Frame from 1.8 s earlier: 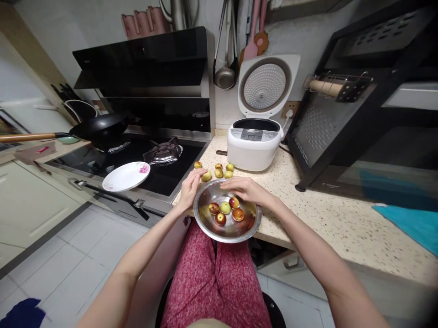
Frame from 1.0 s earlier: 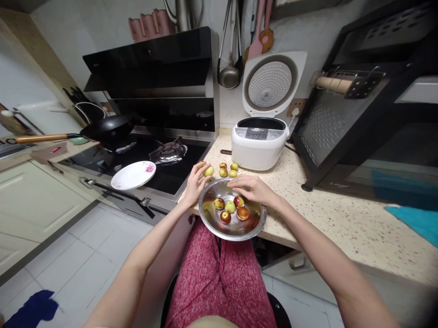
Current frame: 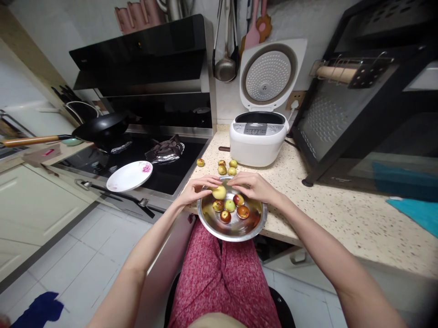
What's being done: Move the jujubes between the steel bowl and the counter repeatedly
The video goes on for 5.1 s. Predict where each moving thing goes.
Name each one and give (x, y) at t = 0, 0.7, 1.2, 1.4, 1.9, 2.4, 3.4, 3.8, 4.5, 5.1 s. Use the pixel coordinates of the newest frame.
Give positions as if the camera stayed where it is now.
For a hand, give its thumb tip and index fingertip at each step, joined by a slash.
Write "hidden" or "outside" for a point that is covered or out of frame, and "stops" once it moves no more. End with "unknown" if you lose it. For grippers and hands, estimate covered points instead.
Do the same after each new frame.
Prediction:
large pale yellow jujube: (219, 192) (228, 195) stops
yellow-green jujube with brown patches: (201, 162) (201, 162) (198, 167) (198, 169) (195, 174) (205, 179) (212, 200) stops
yellow-green jujube: (232, 171) (232, 171) (232, 171) (232, 171) (232, 171) (232, 171) (232, 171) (230, 171) (232, 164) (224, 195)
left hand: (213, 193)/(219, 189) (206, 173)/(208, 162) (204, 170)/(205, 159) (203, 172)/(205, 166) (202, 177)/(200, 172) (210, 188)/(210, 176) (207, 188)/(216, 189) (208, 190)/(218, 191) stops
right hand: (233, 187)/(225, 188) (233, 186)/(225, 187) (233, 186)/(225, 186) (233, 186)/(226, 186) (234, 186)/(225, 187) (234, 186)/(226, 186) (240, 173)/(231, 173) (234, 177)/(225, 172) (240, 170)/(231, 166) (229, 201)/(220, 197)

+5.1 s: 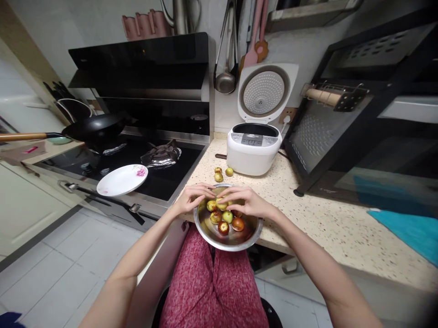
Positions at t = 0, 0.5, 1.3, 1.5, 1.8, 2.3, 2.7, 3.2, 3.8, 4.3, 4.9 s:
yellow-green jujube: (221, 202) (220, 209) stops
round yellow-green jujube: (229, 171) (229, 171) (229, 171) (229, 171) (229, 172) (229, 173) (229, 175) (228, 178) (219, 197) (220, 193) (216, 197)
left hand: (207, 198)/(216, 199) (207, 198)/(216, 200) (206, 197)/(215, 200) (206, 197)/(216, 200) (205, 194)/(215, 192) (209, 190)/(217, 179) (211, 195)/(218, 180) unknown
right hand: (226, 209)/(217, 205) (226, 210)/(220, 209) (233, 187)/(226, 187) (238, 178)/(229, 173) (229, 180)/(223, 171) (229, 181)/(225, 176) (234, 179)/(229, 175) (238, 188)/(225, 182) (229, 202)/(214, 200) (232, 195)/(217, 193) (231, 196)/(218, 196)

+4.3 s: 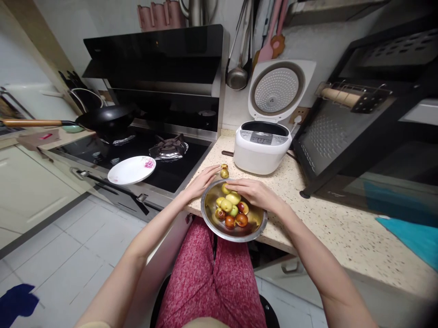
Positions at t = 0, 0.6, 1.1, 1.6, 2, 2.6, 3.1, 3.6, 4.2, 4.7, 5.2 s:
yellow jujube: (224, 173) (219, 174) (217, 175) (215, 177) (217, 192) (213, 207) stops
small brown and yellow jujube: (224, 167) (224, 167) (224, 167) (224, 167) (224, 167) (224, 167) (224, 167) (223, 168) (227, 187) (241, 205) (242, 207)
left hand: (217, 177)/(224, 170) (220, 176)/(223, 171) (215, 179)/(221, 174) (213, 180)/(216, 173) (217, 198)/(222, 192) (214, 180)/(219, 181) (211, 184)/(219, 186) (211, 183)/(218, 189) stops
right hand: (238, 192)/(223, 188) (237, 192)/(224, 192) (236, 193)/(225, 192) (236, 193)/(225, 192) (235, 193)/(226, 192) (238, 187)/(228, 184) (230, 171)/(222, 168) (224, 171)/(220, 170) (235, 192)/(226, 189) (245, 210)/(237, 210) (244, 200)/(238, 199)

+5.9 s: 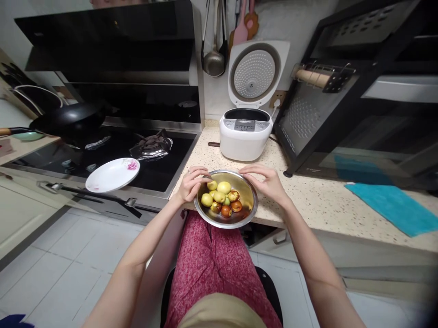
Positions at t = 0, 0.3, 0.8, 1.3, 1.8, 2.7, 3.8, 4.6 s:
steel bowl: (226, 199) (227, 200) (231, 198) (225, 182) (219, 176) (227, 171) (256, 193) (261, 201)
left hand: (200, 184)/(212, 183) (206, 191)/(217, 181) (222, 205)/(230, 178) (219, 189)/(223, 166) (215, 173)/(219, 163) (210, 171)/(214, 165) (223, 191)/(229, 180) (219, 202)/(224, 191)
right hand: (244, 175)/(239, 175) (244, 215)/(237, 209) (244, 219)/(233, 218) (241, 179)/(233, 184) (228, 161)/(225, 165) (231, 154)/(230, 158) (277, 200)/(263, 202) (273, 231)/(257, 219)

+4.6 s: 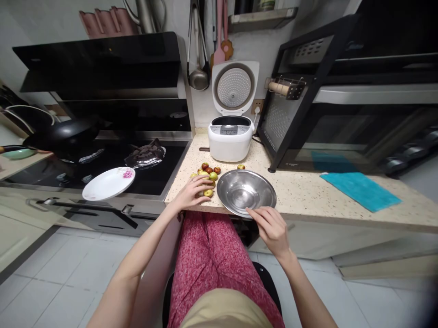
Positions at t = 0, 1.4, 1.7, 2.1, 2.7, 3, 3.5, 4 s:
large pale yellow jujube: (206, 180) (206, 180) (206, 177) (205, 177) (231, 188) (234, 195) (237, 200) (239, 201)
left hand: (212, 200)/(215, 190) (201, 183)/(206, 173) (206, 184)/(209, 171) (205, 181)/(206, 172) (228, 195)/(231, 180) (234, 198)/(237, 191) (233, 200)/(242, 194) (227, 210)/(236, 199)
right hand: (259, 218)/(244, 209) (205, 202)/(198, 189) (211, 212)/(205, 196) (242, 209)/(242, 194) (240, 208)/(239, 197) (242, 206)/(237, 197) (245, 206)/(239, 198) (253, 203)/(250, 194)

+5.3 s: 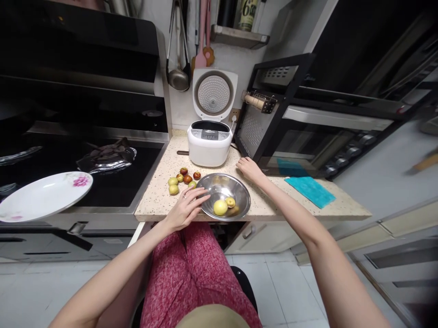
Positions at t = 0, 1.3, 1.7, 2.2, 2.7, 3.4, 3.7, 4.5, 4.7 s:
steel bowl: (222, 197) (222, 197) (222, 197) (222, 197) (224, 196) (222, 199) (215, 204) stops
left hand: (200, 208)/(211, 197) (199, 207)/(211, 197) (199, 207)/(210, 196) (197, 204)/(208, 194) (177, 190)/(180, 183) (185, 194)/(188, 185) (199, 207)/(203, 198) (194, 202)/(199, 197) (178, 189)/(182, 180)
right hand: (241, 169)/(236, 170) (233, 181)/(227, 174) (223, 195)/(216, 191) (224, 197)/(219, 193) (235, 218)/(231, 209) (229, 223)/(222, 219) (224, 230)/(216, 228) (220, 231)/(212, 229) (220, 232)/(212, 230)

